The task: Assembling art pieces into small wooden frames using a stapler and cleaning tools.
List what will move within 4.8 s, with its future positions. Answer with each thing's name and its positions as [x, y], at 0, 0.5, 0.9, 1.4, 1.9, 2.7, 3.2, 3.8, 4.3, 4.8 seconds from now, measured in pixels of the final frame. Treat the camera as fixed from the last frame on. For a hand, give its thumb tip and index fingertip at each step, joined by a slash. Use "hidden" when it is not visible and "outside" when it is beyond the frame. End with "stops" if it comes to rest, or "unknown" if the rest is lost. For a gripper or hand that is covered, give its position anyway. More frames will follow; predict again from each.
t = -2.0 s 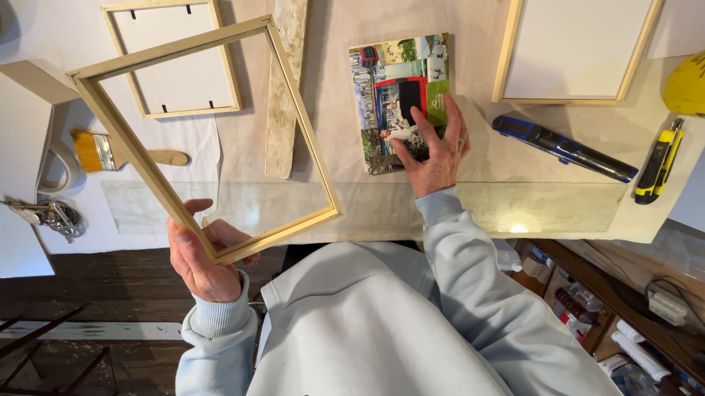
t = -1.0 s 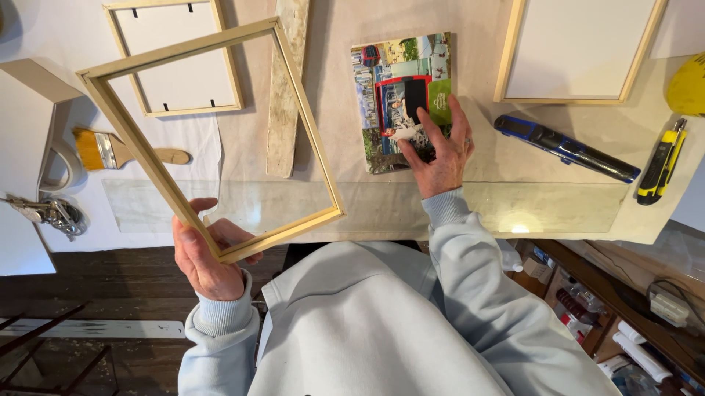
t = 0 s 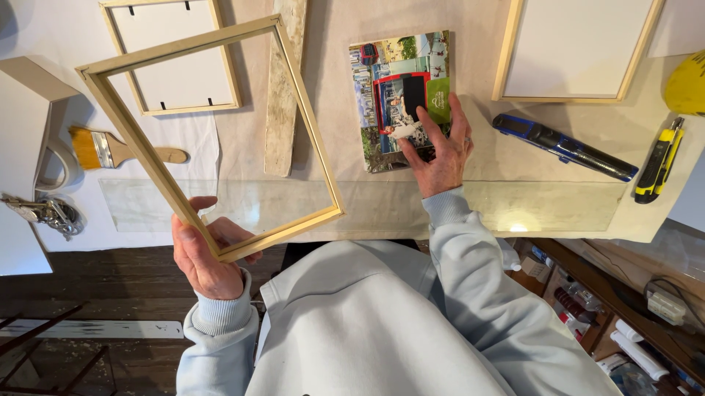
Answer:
open wooden frame with glass: [213, 135] [214, 137] [214, 135] [215, 134] [229, 140] [264, 146] [266, 146] [268, 148] [268, 148] [266, 141]
left hand: [175, 233]/[204, 202] [176, 233]/[204, 201] [176, 233]/[204, 202] [177, 233]/[205, 201] [186, 231]/[212, 199] [218, 214]/[244, 192] [219, 212]/[243, 192] [222, 211]/[245, 192] [221, 211]/[244, 191] [224, 205]/[245, 189]
right hand: [397, 136]/[416, 108] [400, 136]/[417, 109] [399, 138]/[418, 109] [398, 137]/[418, 109] [396, 139]/[424, 107] [427, 155]/[459, 125] [431, 160]/[457, 128] [433, 156]/[454, 132] [440, 156]/[451, 132] [431, 147]/[438, 138]

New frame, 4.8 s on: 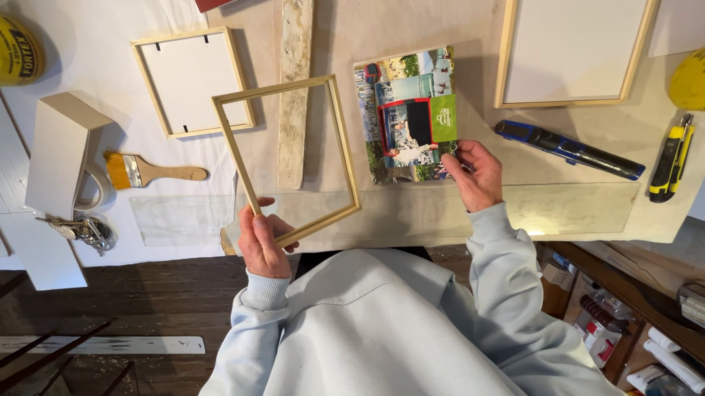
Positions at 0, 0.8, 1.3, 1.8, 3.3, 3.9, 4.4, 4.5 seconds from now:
open wooden frame with glass: [290, 158] [309, 140] [317, 138] [327, 135] [339, 135] [339, 135] [351, 133] [353, 131]
colorful collage photo print: [407, 114] [397, 126] [395, 121] [390, 123] [390, 122] stops
left hand: [254, 218]/[272, 202] [291, 190]/[294, 178] [306, 194]/[297, 175] [334, 197]/[307, 157] [362, 195]/[326, 150] [359, 193]/[326, 148] [371, 189]/[338, 143] [374, 189]/[340, 142]
right hand: [443, 157]/[449, 147] [427, 175]/[438, 164] [426, 167]/[435, 157] [418, 173]/[427, 162] [391, 152]/[422, 137] [395, 149]/[419, 133] stops

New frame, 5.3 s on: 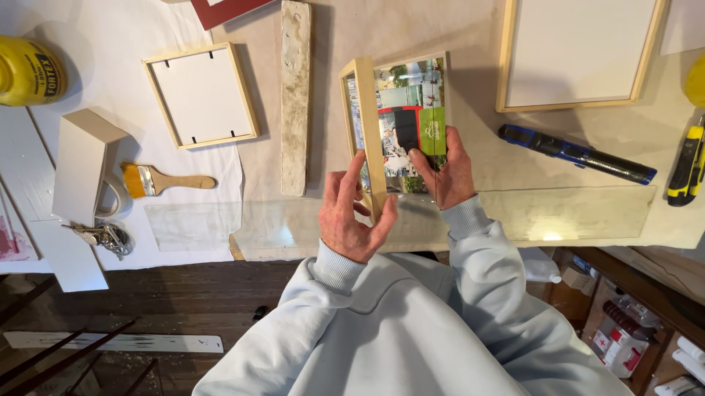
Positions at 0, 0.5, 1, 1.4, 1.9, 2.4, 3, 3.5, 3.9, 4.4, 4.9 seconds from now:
open wooden frame with glass: [366, 139] [365, 139] [359, 147] [333, 144] [339, 141] stops
left hand: [396, 196]/[361, 151] [392, 196]/[358, 149] [386, 199]/[343, 153] [340, 198]/[307, 158] [348, 197]/[314, 158] [345, 196]/[314, 157] [350, 199]/[316, 157] stops
right hand: [408, 153]/[427, 135] [403, 157]/[426, 130] [390, 170]/[428, 110] [427, 150]/[441, 116] [396, 148]/[436, 107] [402, 147]/[420, 114] [418, 149]/[441, 118] [411, 156]/[437, 119] stops

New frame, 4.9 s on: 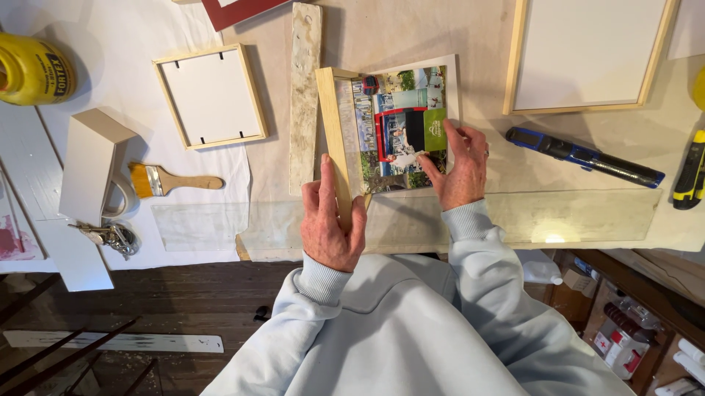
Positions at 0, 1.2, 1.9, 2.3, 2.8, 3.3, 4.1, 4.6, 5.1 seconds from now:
open wooden frame with glass: [346, 141] [361, 142] [369, 136] [366, 138] [366, 139] [366, 138] [361, 140] stops
colorful collage photo print: [401, 129] [402, 129] [401, 126] [399, 129] [401, 130] [403, 130] [399, 131] [394, 130] [386, 132]
left hand: [359, 199]/[326, 156] [383, 199]/[350, 152] [391, 195]/[359, 148] [390, 195]/[358, 149] [390, 196]/[356, 150] [390, 196]/[355, 151] [387, 196]/[351, 150] [388, 195]/[351, 150] [378, 197]/[341, 153]
right hand: [418, 158]/[446, 120] [442, 179]/[453, 163] [444, 175]/[446, 163] [447, 171]/[446, 162] [446, 171]/[446, 162] [445, 172]/[447, 160] [441, 184]/[443, 171] [424, 190]/[429, 177] [414, 192]/[419, 174]

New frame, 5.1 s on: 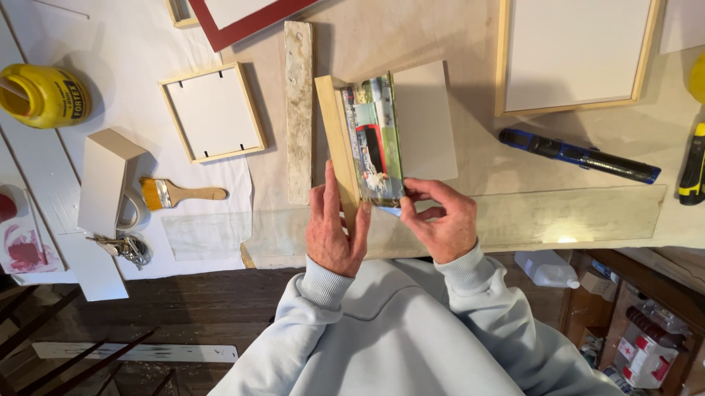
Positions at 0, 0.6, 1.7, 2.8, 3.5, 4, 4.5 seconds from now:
open wooden frame with glass: [345, 148] [308, 154] [309, 152] [313, 148] [321, 154] [321, 155] [323, 178]
colorful collage photo print: [372, 140] [320, 149] [318, 149] [358, 159] [420, 158] [413, 158] [413, 158]
left hand: [366, 205]/[328, 163] [283, 198]/[272, 173] [301, 185]/[274, 162] [274, 171]/[269, 156] [270, 172]/[269, 154] [273, 169]/[269, 151] [269, 197]/[267, 173]
right hand: [403, 198]/[407, 179] [305, 215]/[300, 196] [291, 209]/[313, 148] [362, 204]/[380, 165] [456, 173]/[464, 151] [352, 175]/[366, 148] [378, 185]/[383, 161]

